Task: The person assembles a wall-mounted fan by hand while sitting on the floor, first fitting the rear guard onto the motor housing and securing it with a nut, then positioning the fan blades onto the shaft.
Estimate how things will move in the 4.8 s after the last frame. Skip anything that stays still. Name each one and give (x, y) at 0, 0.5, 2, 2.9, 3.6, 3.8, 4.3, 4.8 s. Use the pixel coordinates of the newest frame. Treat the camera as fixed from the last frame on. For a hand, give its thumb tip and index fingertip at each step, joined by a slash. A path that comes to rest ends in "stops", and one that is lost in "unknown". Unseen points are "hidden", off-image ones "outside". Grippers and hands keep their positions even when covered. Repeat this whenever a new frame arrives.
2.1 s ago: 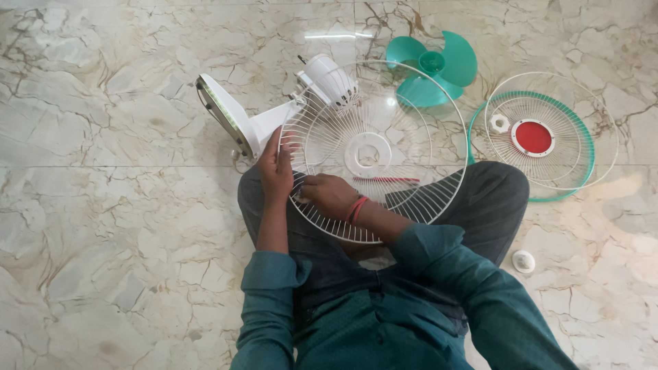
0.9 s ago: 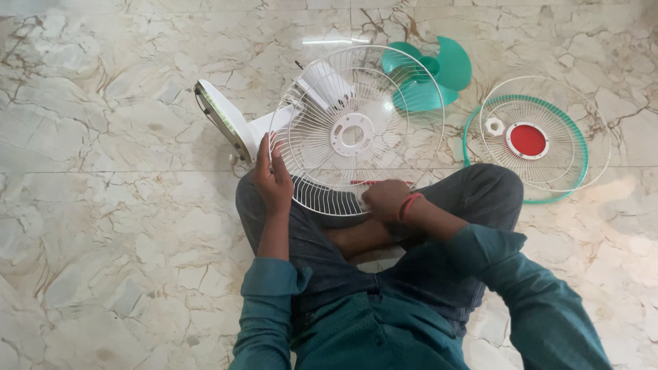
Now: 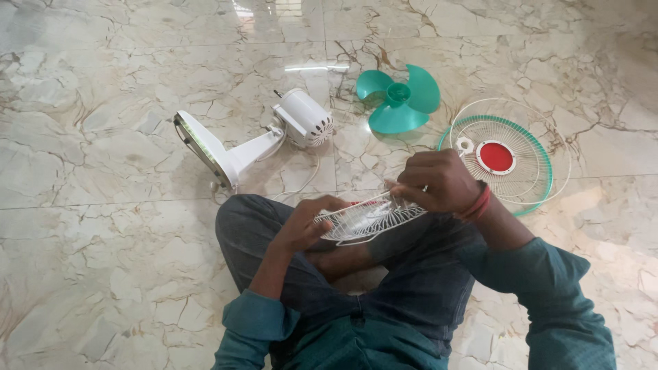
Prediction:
white wire rear fan guard: (370, 218) (354, 164) (341, 161) (342, 162) (338, 164) (338, 163) (342, 166) (337, 167)
small grey cleaning rag: (394, 188) (414, 114) (324, 187) (340, 189) (322, 152) (324, 141) (360, 105) (372, 144)
left hand: (333, 216)/(342, 203) (270, 187)/(285, 201) (266, 185)/(276, 199) stops
right hand: (394, 191)/(408, 190) (435, 101)/(425, 114) (322, 208)/(314, 202) (340, 209)/(335, 195) (328, 157)/(322, 155) (329, 152)/(324, 150) (360, 120)/(356, 114) (376, 151)/(372, 147)

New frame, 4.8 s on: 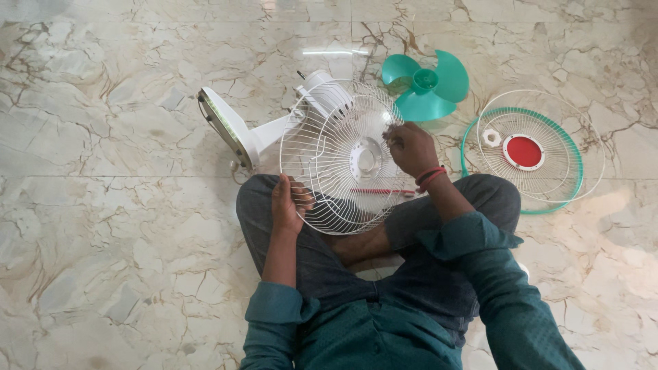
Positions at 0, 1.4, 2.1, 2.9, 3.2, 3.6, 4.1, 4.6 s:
white wire rear fan guard: (354, 157) (354, 157) (383, 115) (432, 94) (458, 81) (460, 93) (456, 86) (453, 87)
white fan motor body with base: (276, 128) (276, 128) (276, 128) (276, 128) (276, 132) (276, 142) (277, 149) (292, 147)
small grey cleaning rag: (391, 135) (373, 201) (433, 150) (454, 153) (464, 150) (467, 154) (464, 145) (461, 149)
left hand: (282, 176)/(294, 188) (281, 176)/(292, 189) (335, 135)/(347, 149) (407, 153)/(407, 129) (330, 93)/(299, 70) (323, 91)/(296, 87) (331, 103)/(322, 102) (366, 140)/(360, 120)
right hand: (395, 142)/(391, 137) (378, 205)/(375, 197) (446, 149)/(433, 133) (473, 154)/(452, 140) (481, 148)/(465, 135) (488, 153)/(469, 145) (480, 141)/(467, 135) (478, 146)/(464, 136)

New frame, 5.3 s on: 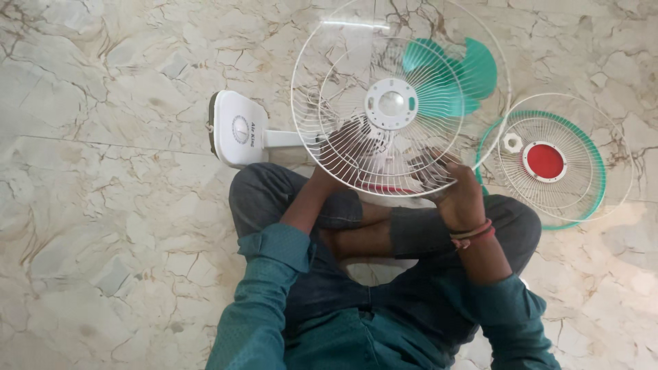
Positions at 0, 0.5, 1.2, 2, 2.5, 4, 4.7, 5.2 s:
white wire rear fan guard: (395, 101) (367, 120) (370, 126) stops
small grey cleaning rag: (430, 170) (412, 187) (408, 187) (397, 202) (421, 182) stops
left hand: (370, 171)/(368, 142) (365, 189)/(362, 160) (357, 213)/(357, 186) (300, 144)/(273, 120) (286, 146)/(276, 115) (287, 135)/(277, 111) stops
right hand: (453, 164)/(429, 151) (431, 169)/(411, 161) (426, 171)/(408, 167) (395, 184)/(387, 175) (427, 171)/(421, 162) (425, 166)/(417, 161) stops

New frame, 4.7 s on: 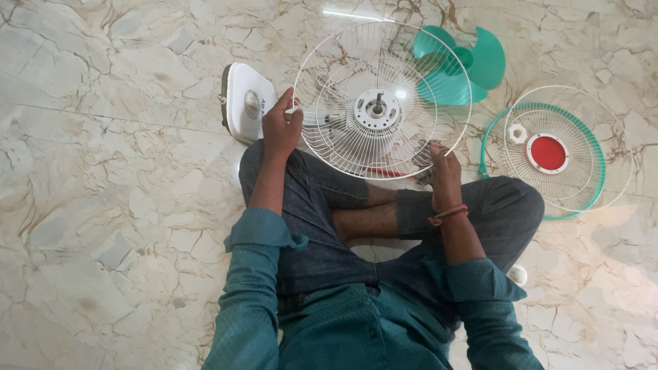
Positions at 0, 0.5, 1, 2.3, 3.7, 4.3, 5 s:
small grey cleaning rag: (425, 162) (425, 164) (425, 164) (408, 194) (441, 178) (441, 177) (442, 170)
right hand: (435, 148)/(428, 145) (437, 147)/(427, 147) (437, 149)/(427, 149) (409, 175)/(408, 184) (444, 164)/(465, 137) (446, 162)/(463, 136) (448, 153)/(464, 131)

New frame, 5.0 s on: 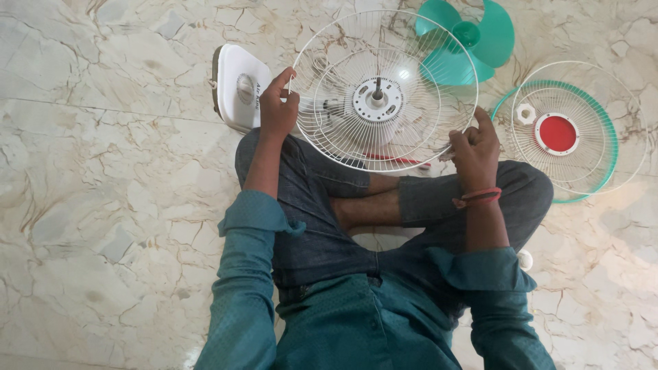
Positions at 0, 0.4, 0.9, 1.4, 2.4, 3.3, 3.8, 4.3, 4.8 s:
small grey cleaning rag: (447, 153) (447, 155) (444, 156) (439, 162) (441, 161) (438, 164) (432, 164) (428, 165) (447, 151)
left hand: (294, 95)/(291, 68) (293, 101)/(292, 77) (292, 98)/(292, 74) (294, 94)/(296, 70) (293, 96)/(294, 71) (293, 92)/(294, 70) (290, 93)/(293, 70) (289, 73)/(293, 50) (289, 96)/(289, 74)
right hand: (455, 134)/(472, 110) (454, 137)/(472, 111) (451, 139)/(476, 110) (446, 145)/(471, 113) (448, 144)/(471, 114) (445, 144)/(469, 116) (440, 146)/(471, 115) (437, 146)/(466, 117) (455, 135)/(475, 107)

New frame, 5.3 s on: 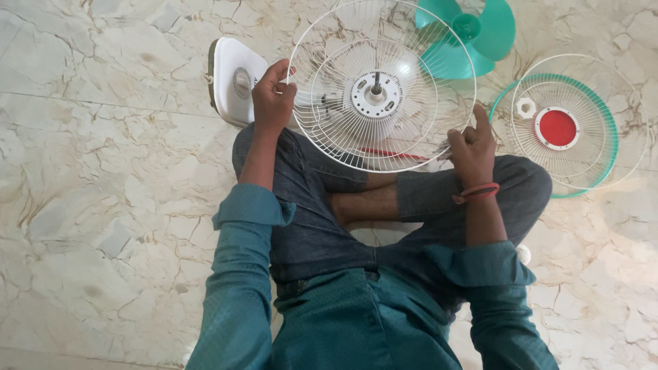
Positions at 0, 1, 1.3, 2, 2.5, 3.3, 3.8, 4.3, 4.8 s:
small grey cleaning rag: (444, 151) (430, 155) (429, 156) (429, 156) (427, 154) (446, 144) (437, 145) stops
left hand: (293, 85)/(287, 59) (301, 77)/(289, 52) (303, 75)/(289, 49) (301, 77)/(293, 55) (295, 88)/(288, 55) (297, 99)/(288, 75) (294, 90)/(288, 71) stops
right hand: (453, 133)/(476, 105) (441, 137)/(459, 118) (441, 138)/(452, 125) (441, 136)/(451, 121) (440, 137)/(452, 120) (460, 124)/(476, 107) (452, 130)/(470, 112) (453, 128)/(470, 113) (451, 136)/(478, 110)

